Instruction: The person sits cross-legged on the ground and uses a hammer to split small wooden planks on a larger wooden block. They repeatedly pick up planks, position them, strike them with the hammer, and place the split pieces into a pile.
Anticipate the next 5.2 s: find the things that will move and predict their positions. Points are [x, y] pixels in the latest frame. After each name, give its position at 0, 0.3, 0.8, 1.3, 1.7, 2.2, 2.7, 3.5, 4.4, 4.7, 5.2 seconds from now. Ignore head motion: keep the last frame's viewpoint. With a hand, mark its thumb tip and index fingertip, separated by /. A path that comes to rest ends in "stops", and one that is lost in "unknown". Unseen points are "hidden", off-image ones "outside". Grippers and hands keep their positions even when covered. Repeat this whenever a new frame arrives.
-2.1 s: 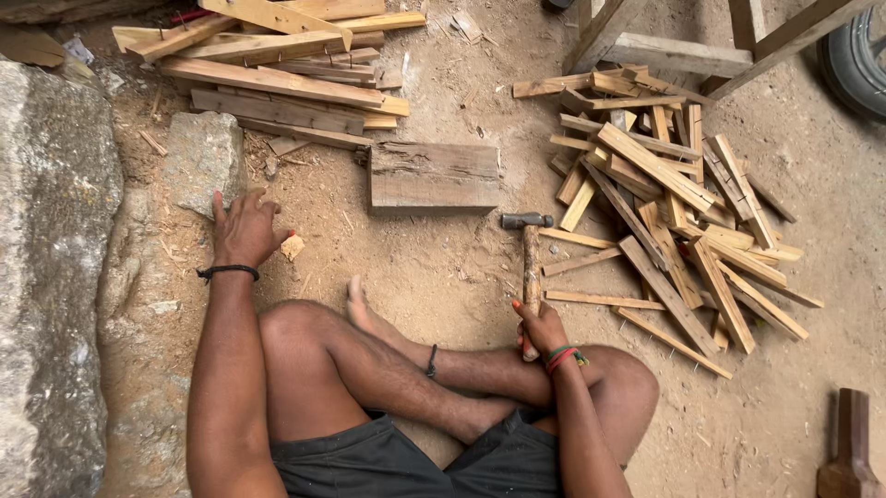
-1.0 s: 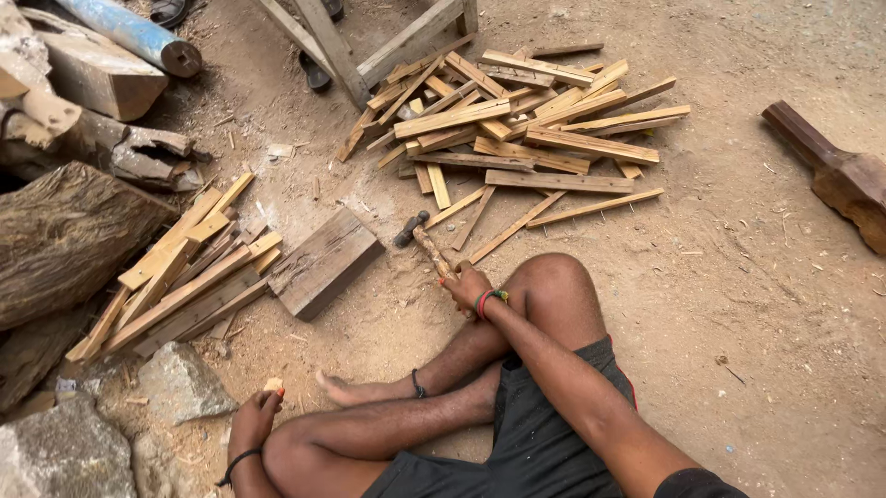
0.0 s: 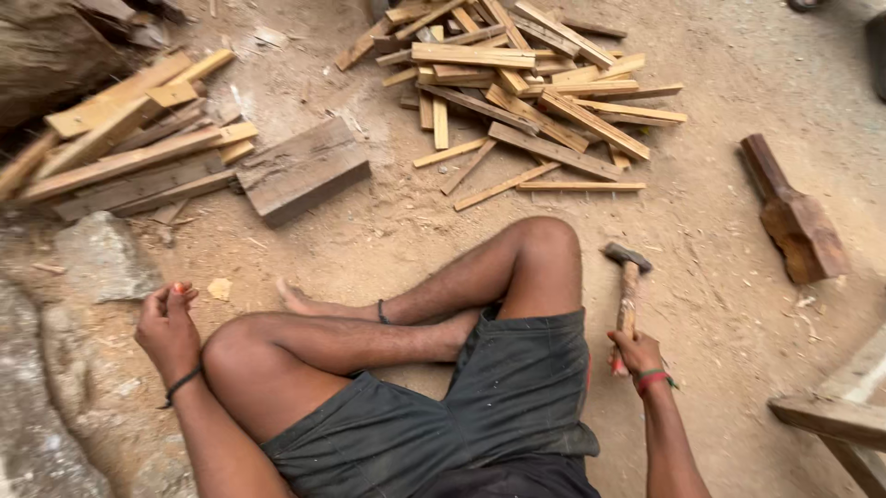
ball-peen hammer with wooden handle: [629, 297] [620, 293] [601, 287] [579, 250] [584, 266] [476, 119] stops
weathered gray-brown wooden block: [303, 170] [303, 170] [303, 170] [303, 170] [303, 170] [303, 170] [303, 170] [275, 176] [278, 178] [276, 187] [276, 187]
short pale yellow plank with nails: [472, 55] [472, 55] [472, 55] [472, 55] [472, 55] [472, 55] [440, 39] [433, 71] [411, 145] [384, 133] [312, 162]
left hand: [176, 287]/[180, 287] [197, 328]/[201, 328] [198, 319]/[200, 320] [206, 304]/[206, 304] [208, 275]/[207, 275] [272, 223]/[267, 227] [266, 204]/[234, 190] [323, 149]/[291, 132] [297, 157]/[261, 143] [362, 192]/[337, 145] [297, 208]/[283, 200]
right hand: [608, 328]/[611, 336] [581, 322]/[621, 308] [571, 284]/[614, 282] [559, 261]/[596, 260] [564, 308]/[590, 312] [508, 86]/[519, 59] [470, 53]/[476, 36] [416, 112]/[416, 95] [399, 169]/[387, 161] [373, 170]/[362, 159] [483, 162]/[482, 159]

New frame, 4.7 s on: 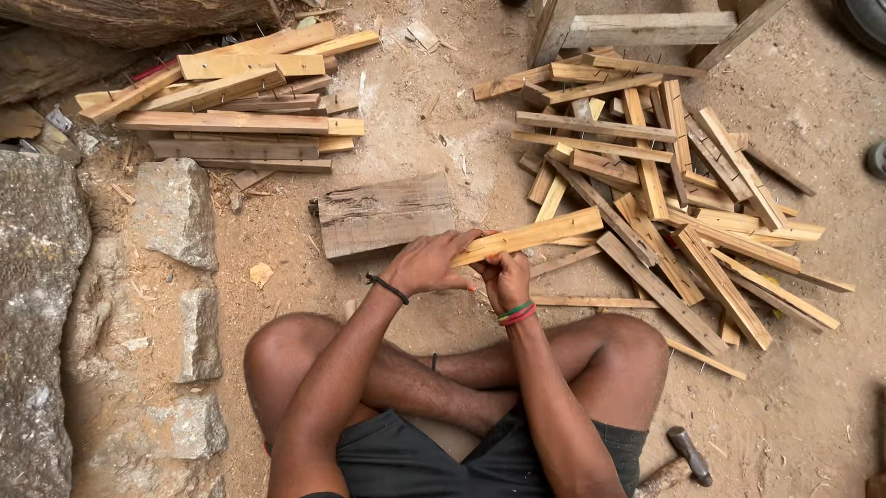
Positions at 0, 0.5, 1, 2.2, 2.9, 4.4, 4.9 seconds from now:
ball-peen hammer with wooden handle: [667, 474] [667, 474] [677, 469] outside [501, 220] [407, 231] [409, 203]
short pale yellow plank with nails: [526, 237] [435, 207] [429, 222] [427, 219] [422, 220] [406, 228] [407, 228]
left hand: [471, 286]/[473, 224] [400, 243]/[390, 229] [408, 247]/[383, 201] [413, 236]/[389, 197] [416, 248]/[388, 203] [405, 231]/[382, 199] [406, 232]/[381, 200]
right hand: [493, 256]/[488, 237] [615, 325]/[614, 315] [654, 471]/[687, 496] [755, 496]/[746, 494] [534, 228]/[532, 233] [495, 265]/[509, 239] [511, 252]/[523, 225]

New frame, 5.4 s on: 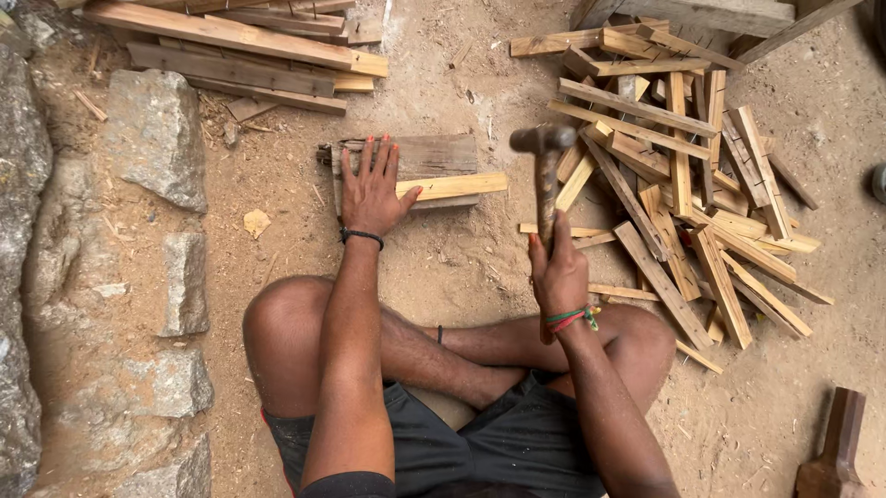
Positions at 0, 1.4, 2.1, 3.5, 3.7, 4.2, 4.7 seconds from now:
ball-peen hammer with wooden handle: [545, 221] [518, 277] [517, 224] [497, 332] [497, 332] [550, 326] [519, 306]
short pale yellow plank with nails: [435, 187] [483, 165] [476, 171] [478, 218] [492, 233] [456, 222] [453, 214]
left hand: [420, 187]/[393, 144] [455, 158]/[439, 125] [449, 161]/[436, 130] [449, 182]/[445, 131] [448, 232]/[421, 205] [451, 262]/[428, 231] [447, 255]/[423, 242]
right hand: [535, 237]/[555, 214] [493, 323]/[503, 315] [504, 257]/[521, 252] [498, 249]/[499, 246] [492, 258]/[485, 268] [468, 294]/[484, 278] [498, 268]/[492, 274]

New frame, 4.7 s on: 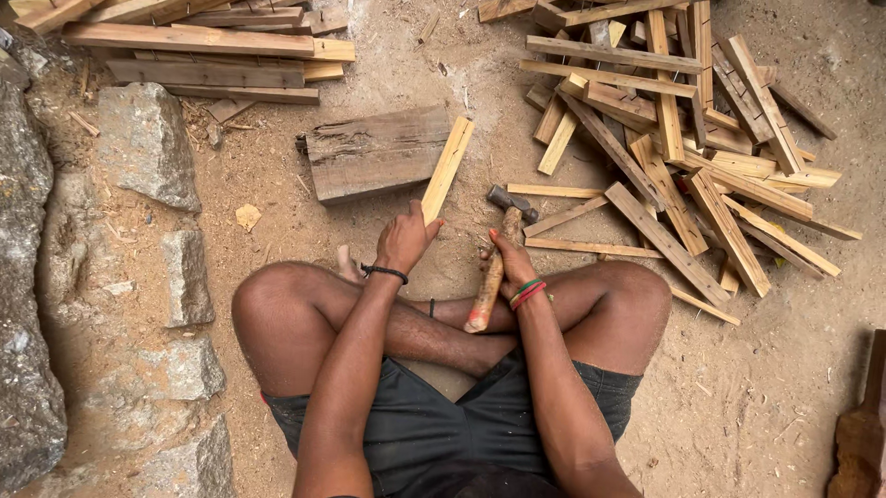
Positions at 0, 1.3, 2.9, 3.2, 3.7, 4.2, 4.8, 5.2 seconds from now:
ball-peen hammer with wooden handle: [498, 260] [511, 157] [497, 231] [530, 215] [575, 206] [573, 219] [529, 228] [485, 225]
short pale yellow plank with nails: [442, 180] [450, 169] outside outside outside outside outside hidden
long tan plank with nails: [637, 113] [637, 113] [637, 113] [637, 113] [637, 113] [658, 126] [487, 132] [451, 119]
left hand: [439, 221]/[416, 211] [434, 214]/[418, 204] outside [333, 122]/[306, 79] [593, 107]/[602, 62] [637, 118]/[620, 100] [407, 142]/[401, 128] [345, 146]/[329, 121]
right hand: [494, 231]/[490, 237] [512, 198]/[537, 173] [487, 235]/[495, 241] [496, 227]/[499, 229] [509, 219]/[508, 223] [505, 226]/[506, 227] [489, 231]/[490, 234] [477, 231]/[485, 235]

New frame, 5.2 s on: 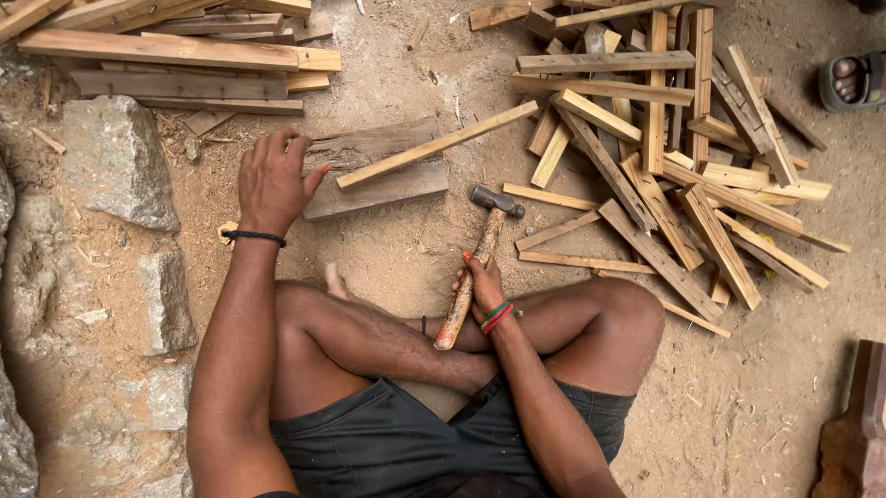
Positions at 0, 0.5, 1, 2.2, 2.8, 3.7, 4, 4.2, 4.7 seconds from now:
ball-peen hammer with wooden handle: [476, 263] [479, 263] [484, 269] [557, 206] [552, 211] [574, 166] [530, 198] [544, 172] [512, 195]
long tan plank with nails: [438, 144] [439, 154] [429, 162] [422, 160] [429, 161] [423, 170] [426, 165] [425, 162] [422, 171]
left hand: [327, 174]/[309, 148] [348, 178]/[349, 165] [380, 204]/[345, 144] [368, 176]/[335, 139] [368, 173]/[338, 132] [368, 175]/[344, 137] stops
right hand: [467, 256]/[474, 258] [466, 259]/[471, 259] [477, 258]/[480, 262] [535, 213]/[547, 208] [536, 225]/[550, 210] [558, 198]/[580, 183] [537, 220]/[552, 215] [538, 197]/[556, 186] [516, 214]/[533, 200]

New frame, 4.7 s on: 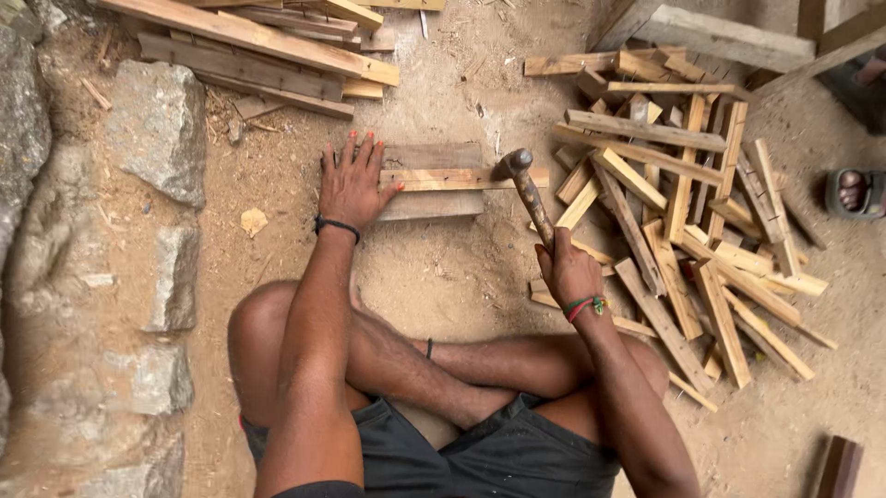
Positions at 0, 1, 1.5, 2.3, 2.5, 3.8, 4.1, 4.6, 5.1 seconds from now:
ball-peen hammer with wooden handle: [540, 221] [547, 224] [599, 233] [605, 236] [533, 224] [536, 235] [613, 234] [539, 211] [530, 222]
long tan plank with nails: [451, 178] [458, 171] [462, 166] [470, 164] [473, 161] [499, 176] [501, 168] [503, 159] [504, 160]
left hand: [403, 174]/[380, 132] [407, 171]/[382, 124] [415, 183]/[388, 131] [425, 179]/[399, 126] [428, 182]/[401, 130] [452, 188]/[429, 135] [456, 186]/[431, 134] [454, 178]/[428, 126] [457, 184]/[431, 134]
right hand: [540, 240]/[560, 230] [542, 242]/[561, 235] [569, 253]/[588, 246] [564, 248]/[578, 252] [522, 241]/[541, 233] [532, 253]/[545, 254] [584, 254]/[596, 256] [530, 240]/[547, 237] [526, 249]/[545, 245]

